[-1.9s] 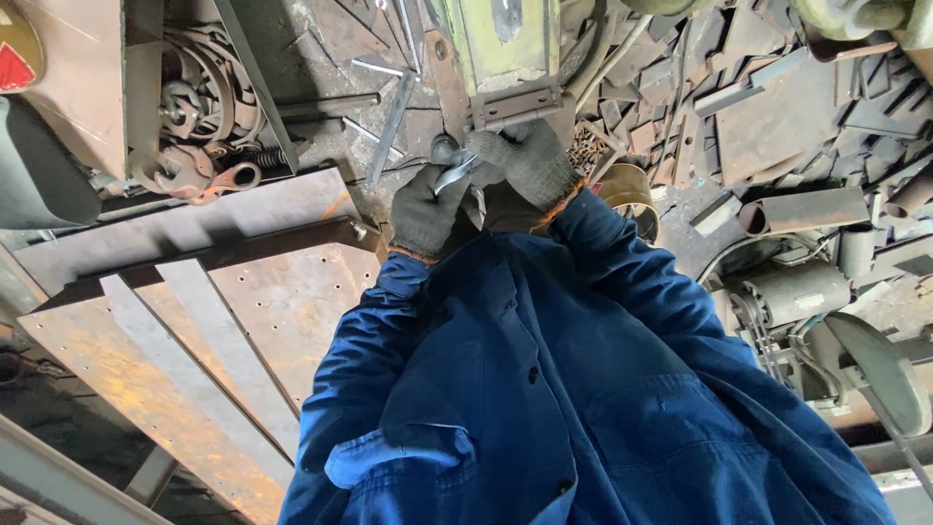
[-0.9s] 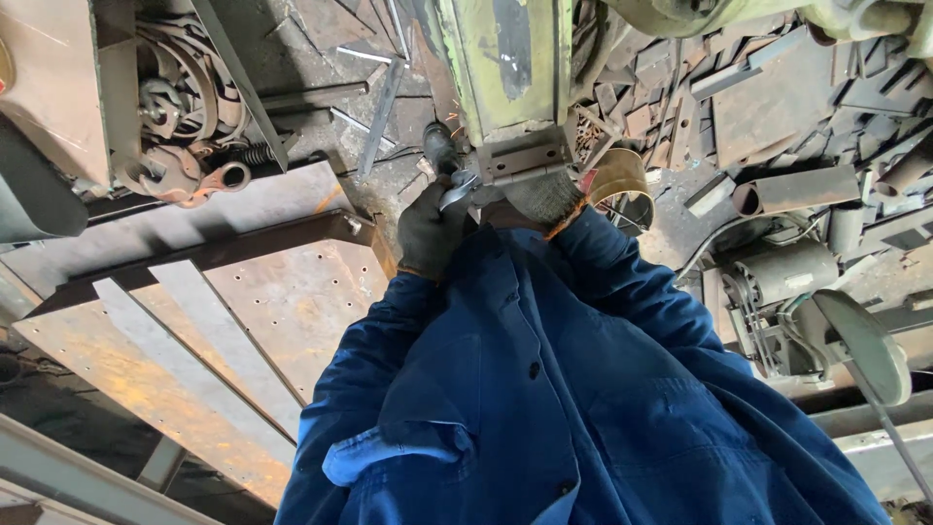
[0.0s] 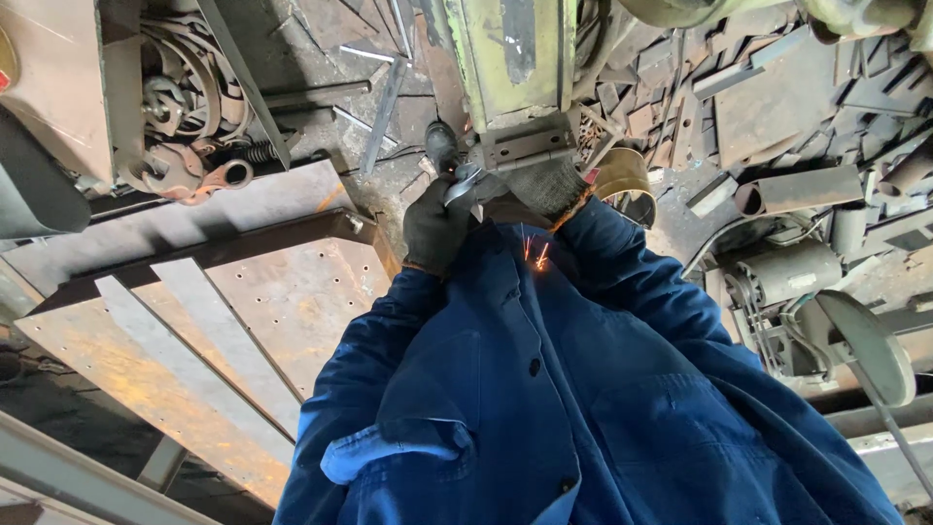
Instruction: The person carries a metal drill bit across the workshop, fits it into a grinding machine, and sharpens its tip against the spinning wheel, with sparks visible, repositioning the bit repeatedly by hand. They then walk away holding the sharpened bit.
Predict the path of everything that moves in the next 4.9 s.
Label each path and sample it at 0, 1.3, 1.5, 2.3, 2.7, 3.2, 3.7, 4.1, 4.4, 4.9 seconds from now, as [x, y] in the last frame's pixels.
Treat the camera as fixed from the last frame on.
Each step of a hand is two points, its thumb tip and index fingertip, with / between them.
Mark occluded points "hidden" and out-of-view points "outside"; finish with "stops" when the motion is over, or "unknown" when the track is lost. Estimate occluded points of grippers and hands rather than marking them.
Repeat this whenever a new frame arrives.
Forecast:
large metal twist drill bit: [458, 190] [457, 187] [457, 188] [457, 220] [466, 231] [476, 212] [476, 202] [477, 203] [470, 204] [464, 207]
left hand: [469, 193]/[460, 183] [468, 193]/[457, 179] [467, 191]/[456, 180] [458, 206]/[444, 184] [475, 221]/[462, 199] [483, 214]/[480, 196] [483, 212]/[470, 199] [482, 214]/[480, 211] [477, 215]/[474, 210] [453, 192]/[465, 217]
right hand: [513, 152]/[496, 129] [488, 169]/[484, 144] [483, 168]/[479, 146] [482, 254]/[471, 212] [487, 257]/[478, 215] [481, 200]/[481, 181] [486, 180]/[481, 155] [487, 183]/[483, 165] [484, 173]/[486, 158] [485, 161]/[492, 162]

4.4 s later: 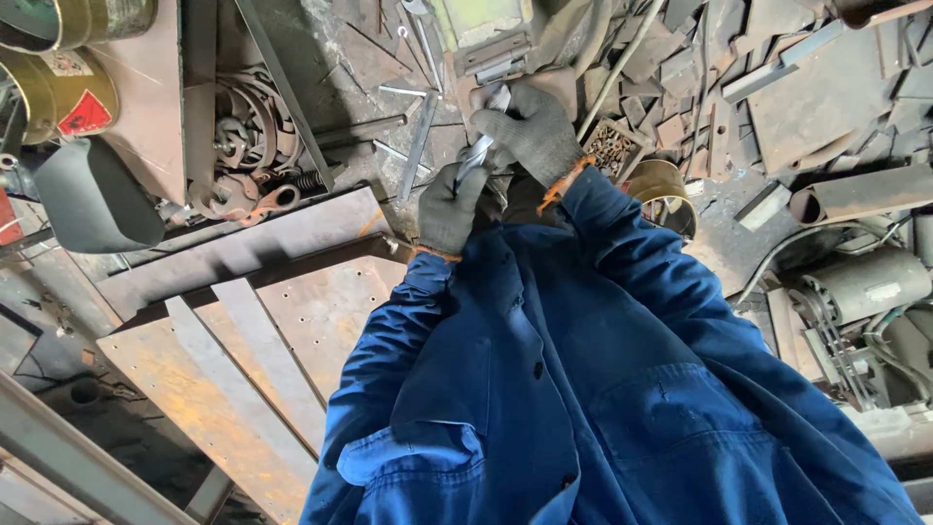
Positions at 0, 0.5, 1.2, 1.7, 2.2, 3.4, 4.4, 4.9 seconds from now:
left hand: [480, 176]/[480, 176] [455, 154]/[473, 188] [453, 137]/[469, 178] [455, 137]/[470, 173] [456, 138]/[473, 165] [459, 146]/[460, 174] [462, 152]/[467, 177] [463, 151]/[473, 176]
right hand: [477, 120]/[482, 111] [475, 105]/[486, 113] [485, 101]/[481, 97] [488, 101]/[487, 95] [490, 103]/[486, 96] [492, 105]/[490, 103] [490, 105]/[492, 108] [502, 115]/[500, 112]

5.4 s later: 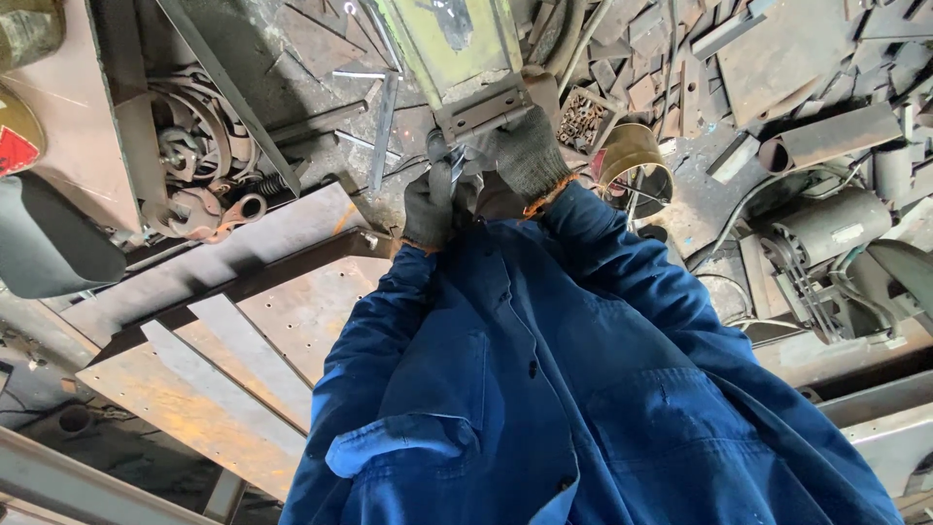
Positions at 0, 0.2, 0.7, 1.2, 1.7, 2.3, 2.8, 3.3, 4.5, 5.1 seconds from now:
large metal twist drill bit: [456, 168] [457, 166] [455, 164] [456, 168] [457, 165] [458, 163] [459, 164] [463, 164] [404, 243] [372, 169]
left hand: [447, 170]/[459, 181] [444, 167]/[454, 180] [443, 163]/[443, 184] [445, 167]/[452, 183] [456, 171]/[458, 181] [445, 164]/[452, 183] [447, 164]/[450, 187] [449, 165]/[461, 188] [384, 257]/[381, 270] [373, 195]/[344, 184]
right hand: [483, 128]/[475, 122] [477, 129]/[481, 126] [473, 127]/[481, 116] [475, 134]/[477, 117] [479, 132]/[478, 119] [467, 127]/[473, 115] [470, 124]/[483, 120] [479, 129]/[488, 117] [578, 7]/outside [581, 331]/[576, 330]

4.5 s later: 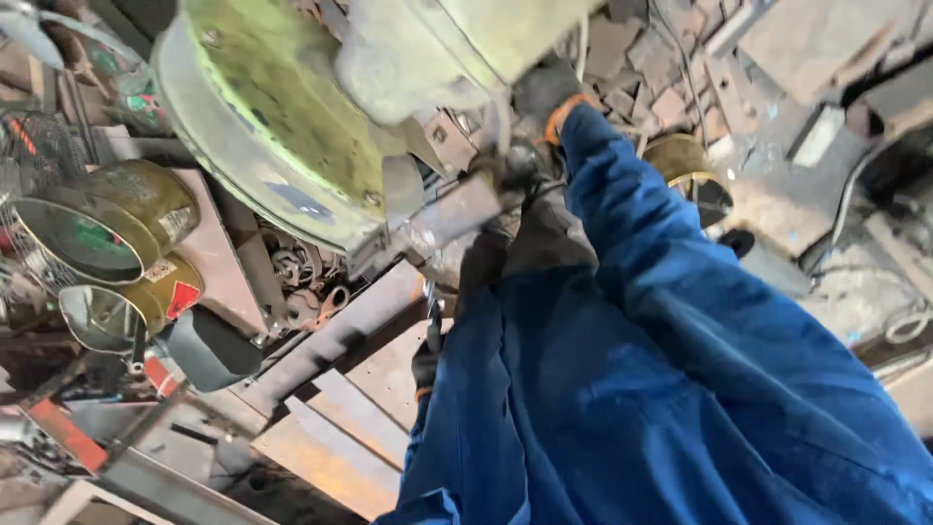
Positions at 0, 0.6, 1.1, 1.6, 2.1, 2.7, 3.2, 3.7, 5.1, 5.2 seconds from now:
large metal twist drill bit: [433, 315] [402, 257] [482, 286] outside outside outside outside outside outside outside
left hand: [414, 332]/[421, 340] [404, 279]/[386, 274] [474, 308]/[453, 294] outside outside outside outside outside outside outside
right hand: [508, 100]/[514, 68] [638, 368]/[637, 367] [509, 393]/[511, 393] [574, 474]/[571, 466] [620, 487]/[618, 478] [722, 499]/[712, 495] [715, 486]/[705, 481] outside outside outside

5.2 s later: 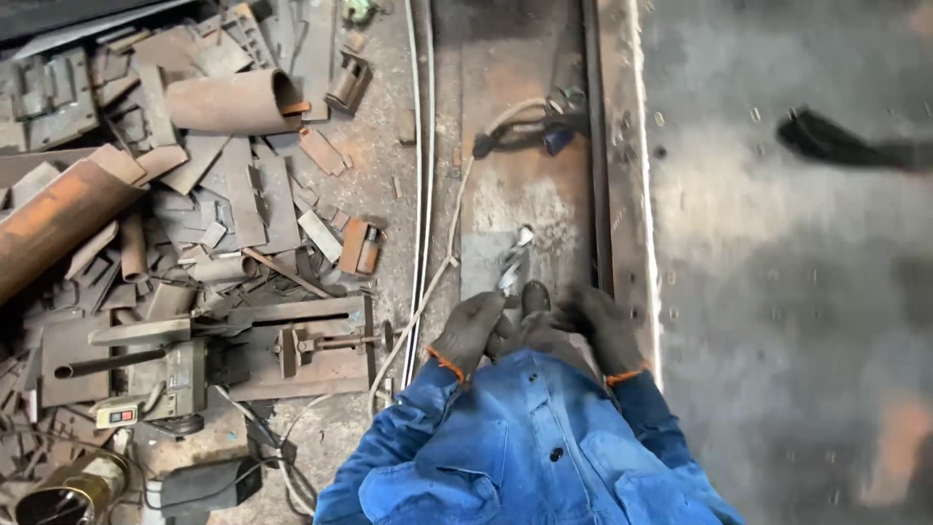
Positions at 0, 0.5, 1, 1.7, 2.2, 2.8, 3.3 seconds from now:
large metal twist drill bit: [509, 277] [498, 122] outside outside outside outside outside
left hand: [495, 299]/[512, 306] [483, 127]/[485, 139] outside outside outside outside outside
right hand: [587, 297]/[572, 286] [518, 98]/[503, 110] outside outside outside outside outside

